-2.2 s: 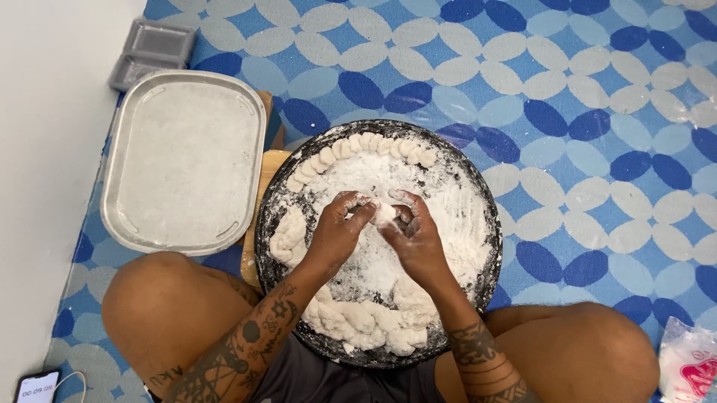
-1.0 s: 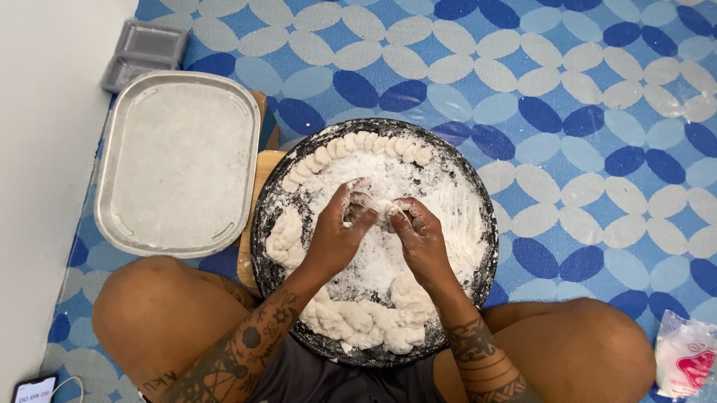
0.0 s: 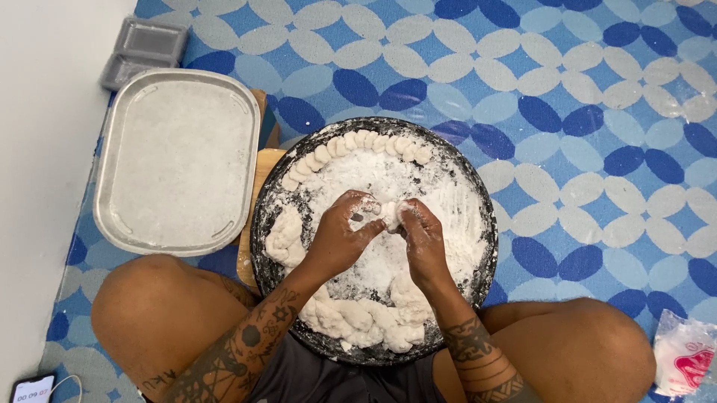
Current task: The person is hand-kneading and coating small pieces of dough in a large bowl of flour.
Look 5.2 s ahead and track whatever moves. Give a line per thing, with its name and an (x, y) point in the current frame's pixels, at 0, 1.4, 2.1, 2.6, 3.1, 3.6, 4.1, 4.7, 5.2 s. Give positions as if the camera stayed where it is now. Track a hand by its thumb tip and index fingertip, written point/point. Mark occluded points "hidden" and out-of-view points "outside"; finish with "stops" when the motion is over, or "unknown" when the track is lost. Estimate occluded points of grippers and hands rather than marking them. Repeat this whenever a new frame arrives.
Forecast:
left hand: (381, 226)/(380, 216) (375, 218)/(376, 211) (367, 214)/(370, 191) (367, 219)/(349, 193) (364, 224)/(358, 196) (379, 224)/(373, 199) (355, 210)/(352, 191) (363, 216)/(349, 194) (356, 210)/(353, 193)
right hand: (403, 211)/(392, 213) (400, 213)/(394, 201) (406, 215)/(411, 189) (390, 218)/(384, 208) (396, 217)/(390, 207) (394, 215)/(392, 200) (392, 223)/(397, 193) (385, 225)/(391, 192) (410, 217)/(384, 204)

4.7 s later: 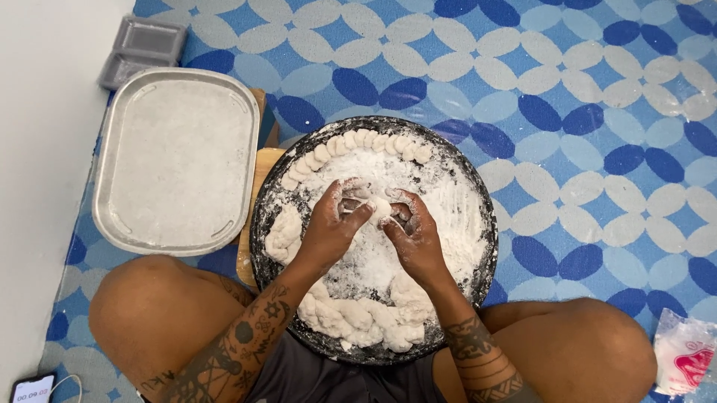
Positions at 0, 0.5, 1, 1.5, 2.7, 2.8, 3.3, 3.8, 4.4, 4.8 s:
small white dough piece: (380, 209) (376, 209) (379, 209) (381, 209) (436, 185) (431, 181) (429, 164) stops
left hand: (362, 216)/(349, 194) (355, 210)/(352, 192) (358, 208)/(358, 207) (367, 214)/(343, 197) (360, 263)/(353, 228) (361, 263)/(354, 228) (344, 250)/(350, 234) (373, 248)/(377, 206) (374, 240)/(377, 227) (375, 235)/(378, 225)
right hand: (385, 225)/(390, 191) (410, 217)/(383, 204) (390, 215)/(381, 207) (384, 220)/(380, 206) (442, 182)/(445, 181) (435, 172)/(452, 177) (440, 180)/(451, 172) (374, 262)/(396, 207) (383, 236)/(387, 218) (410, 234)/(405, 220)

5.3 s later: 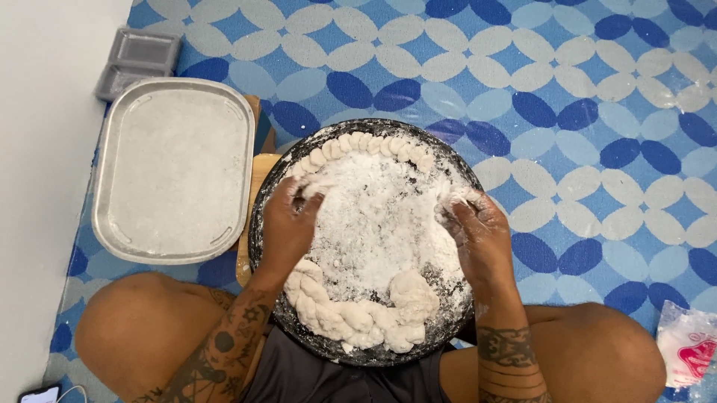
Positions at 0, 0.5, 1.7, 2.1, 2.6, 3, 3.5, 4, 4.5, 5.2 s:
small white dough piece: (457, 201) hidden (422, 213) (382, 213) (381, 195) (387, 216) (395, 218) (394, 215) stops
left hand: (316, 199)/(303, 181) (338, 214)/(325, 187) (354, 256)/(350, 215) (370, 227)/(368, 209) (359, 204)/(357, 190) (368, 212)/(365, 211) (380, 226)/(381, 215) (389, 225)/(388, 216) (383, 227)/(352, 198) (372, 221)/(367, 220)
right hand: (455, 206)/(456, 187) (358, 268)/(360, 246) (417, 220)/(427, 207) (384, 225)/(390, 202) (390, 203)/(391, 177) (397, 227)/(399, 202) (434, 208)/(412, 194) (405, 214)/(395, 208) (399, 228)/(414, 202) (405, 220)/(399, 206)

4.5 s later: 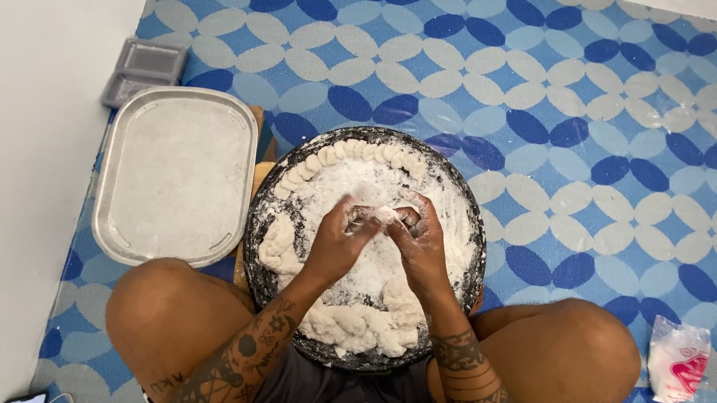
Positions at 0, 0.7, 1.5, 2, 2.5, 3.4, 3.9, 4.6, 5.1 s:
small white dough piece: (385, 214) (382, 213) (382, 212) (383, 213) (380, 216) (383, 213) (384, 233) (396, 224) (377, 218)
left hand: (375, 224)/(347, 199) (365, 219)/(360, 219) (362, 222)/(363, 213) (379, 227)/(368, 216) (370, 208)/(365, 199) (367, 215)/(365, 212) (337, 191)/(301, 183) (368, 230)/(339, 208) (368, 225)/(363, 218)
right hand: (391, 227)/(406, 203) (397, 219)/(391, 206) (410, 221)/(402, 206) (392, 219)/(393, 202) (381, 223)/(381, 210) (394, 220)/(399, 195) (380, 240)/(398, 220) (388, 237)/(409, 219) (397, 224)/(402, 203)

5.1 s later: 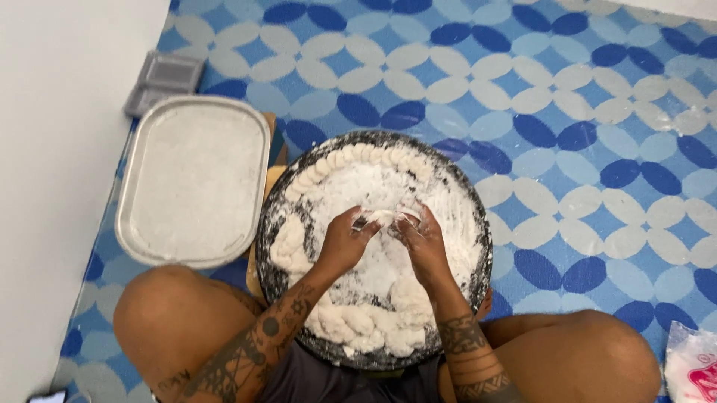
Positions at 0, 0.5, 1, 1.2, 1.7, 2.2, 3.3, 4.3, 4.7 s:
small white dough piece: (383, 217) (385, 231) (429, 187) stops
small white dough piece: hidden hidden hidden hidden hidden (365, 247) (363, 214) (399, 201) (388, 204)
left hand: (374, 224)/(369, 218) (376, 229)/(364, 222) (363, 274)/(353, 255) (370, 279)/(359, 254) (352, 267)/(356, 254) (366, 260)/(361, 237) (360, 233)/(346, 206) (385, 208)/(391, 201) (382, 207)/(382, 208)
right hand: (402, 223)/(407, 204) (388, 241)/(388, 220) (431, 194)/(432, 182) (434, 191)/(442, 172) (443, 190)/(451, 164) (432, 194)/(440, 161) (369, 223)/(367, 209) (408, 214)/(411, 197) (398, 226)/(396, 206)

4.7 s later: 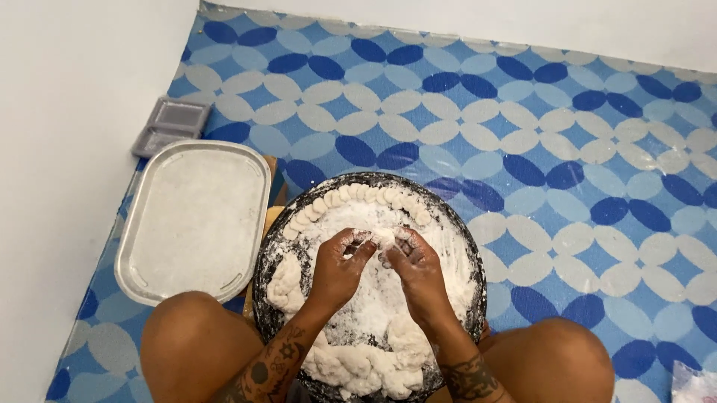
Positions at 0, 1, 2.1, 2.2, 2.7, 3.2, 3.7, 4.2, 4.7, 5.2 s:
small white dough piece: (383, 238) (407, 255) (435, 258) (437, 254) (436, 254) (436, 253) (405, 249) (384, 259) (388, 245) (388, 254)
left hand: (377, 242)/(377, 243) (385, 249)/(380, 250) (359, 272)/(336, 251) (362, 272)/(335, 251) (368, 273)/(343, 247) (370, 276)/(347, 248) (370, 284)/(365, 251) (381, 274)/(364, 228) (383, 258)/(382, 245) (375, 262)/(372, 252)
right hand: (393, 260)/(391, 241) (412, 266)/(409, 254) (429, 263)/(437, 251) (433, 261)/(440, 251) (400, 271)/(398, 262) (429, 258)/(434, 249) (395, 258)/(402, 240) (388, 265)/(388, 253) (417, 252)/(399, 248) (386, 259)/(382, 247)

